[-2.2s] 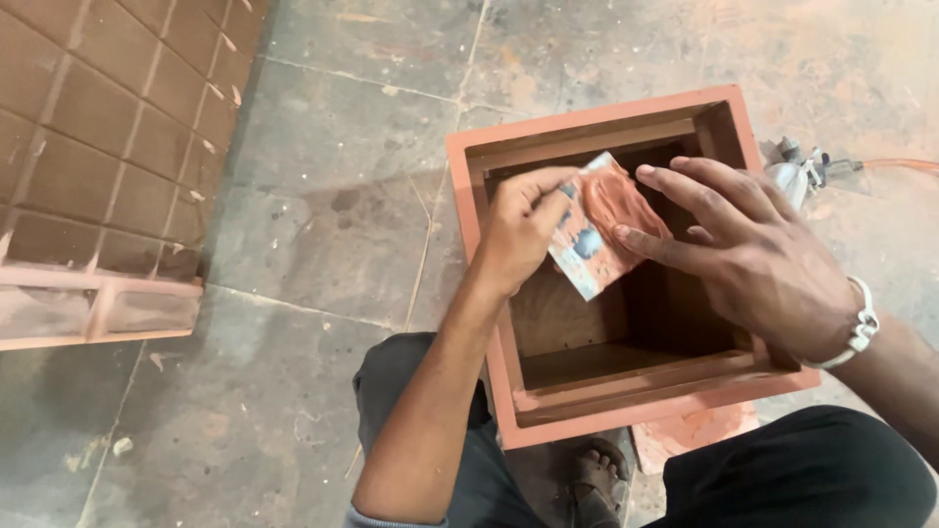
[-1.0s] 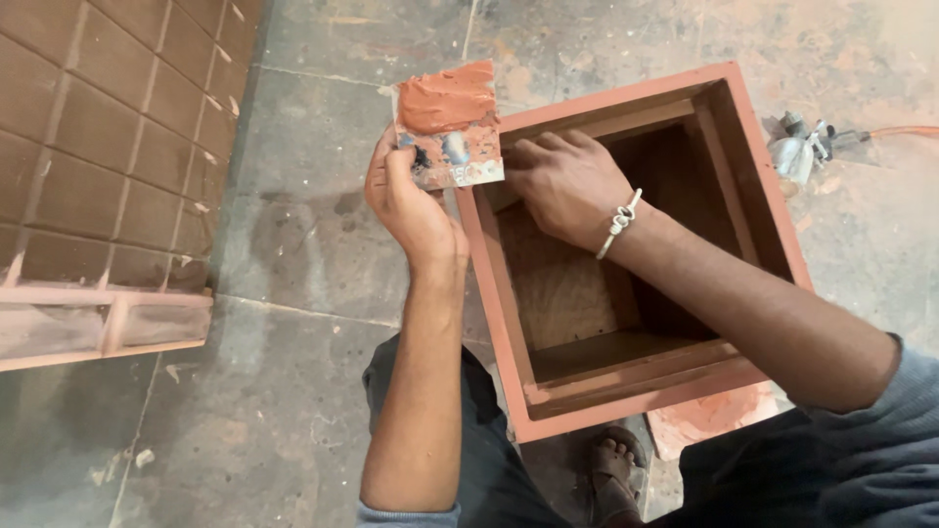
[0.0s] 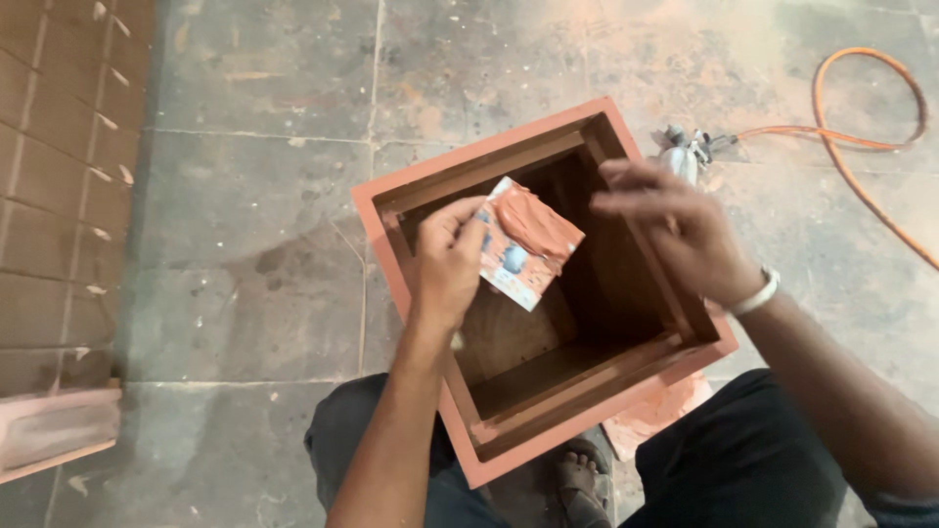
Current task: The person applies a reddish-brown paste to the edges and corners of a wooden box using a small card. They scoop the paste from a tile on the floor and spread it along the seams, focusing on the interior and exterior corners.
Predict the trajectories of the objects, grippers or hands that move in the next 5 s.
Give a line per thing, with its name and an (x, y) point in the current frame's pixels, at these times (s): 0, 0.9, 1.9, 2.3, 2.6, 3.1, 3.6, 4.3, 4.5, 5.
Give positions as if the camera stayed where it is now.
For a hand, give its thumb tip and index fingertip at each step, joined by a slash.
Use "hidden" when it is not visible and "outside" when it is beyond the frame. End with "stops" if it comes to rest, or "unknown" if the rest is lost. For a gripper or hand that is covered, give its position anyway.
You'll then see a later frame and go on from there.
small card with reddish-brown paste: (524, 242) (525, 236) (525, 238) (527, 238) (523, 243) (527, 242) (521, 235) (516, 238) (517, 245) (583, 298)
left hand: (484, 215)/(501, 201) (487, 215)/(506, 195) (484, 217)/(507, 202) (486, 219)/(509, 202) (486, 221)/(505, 206) (488, 221)/(512, 205) (475, 216)/(496, 197) (473, 222)/(491, 203) (475, 227)/(494, 208) (542, 263)/(574, 243)
right hand: (636, 220)/(595, 203) (581, 187)/(589, 129) (626, 240)/(566, 239) (598, 190)/(603, 137) (601, 182)/(606, 144) (607, 258)/(557, 224) (634, 180)/(615, 152) (626, 197)/(616, 176) (627, 186)/(610, 162) (661, 278)/(608, 236)

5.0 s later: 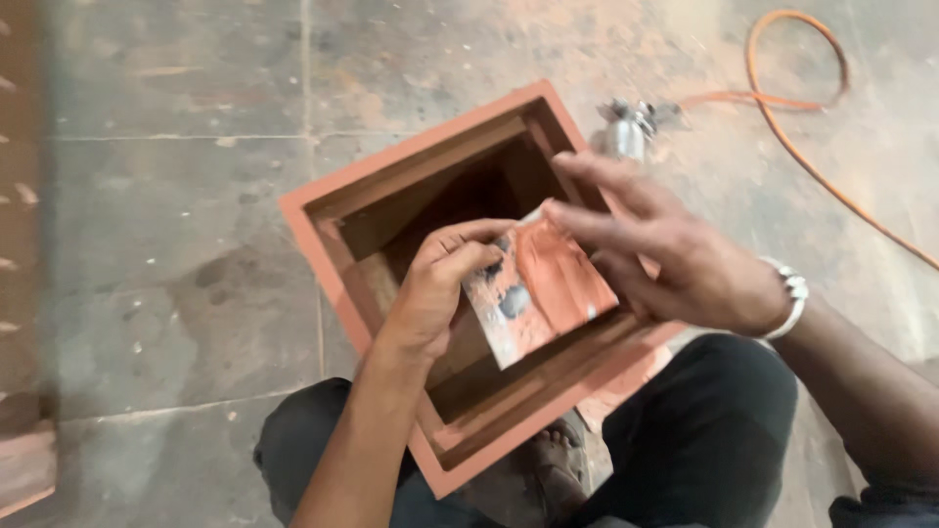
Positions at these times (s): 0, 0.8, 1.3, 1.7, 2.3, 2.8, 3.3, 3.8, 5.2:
small card with reddish-brown paste: (537, 286) (585, 354) (605, 357) (635, 349) (619, 315) (655, 350) (636, 357) (549, 333) (444, 376)
left hand: (493, 254)/(523, 230) (550, 309)/(591, 294) (578, 313)/(610, 303) (605, 309)/(636, 306) (583, 273)/(616, 255) (634, 301)/(672, 288) (612, 312)/(654, 297) (521, 292)/(549, 280) (414, 337)/(442, 311)
right hand: (611, 258)/(553, 221) (661, 319)/(632, 258) (669, 336)/(624, 287) (672, 386)/(623, 315) (792, 429)/(740, 330) (739, 379)/(701, 313) (696, 430)/(701, 328) (654, 348)/(613, 318) (535, 371)/(492, 325)

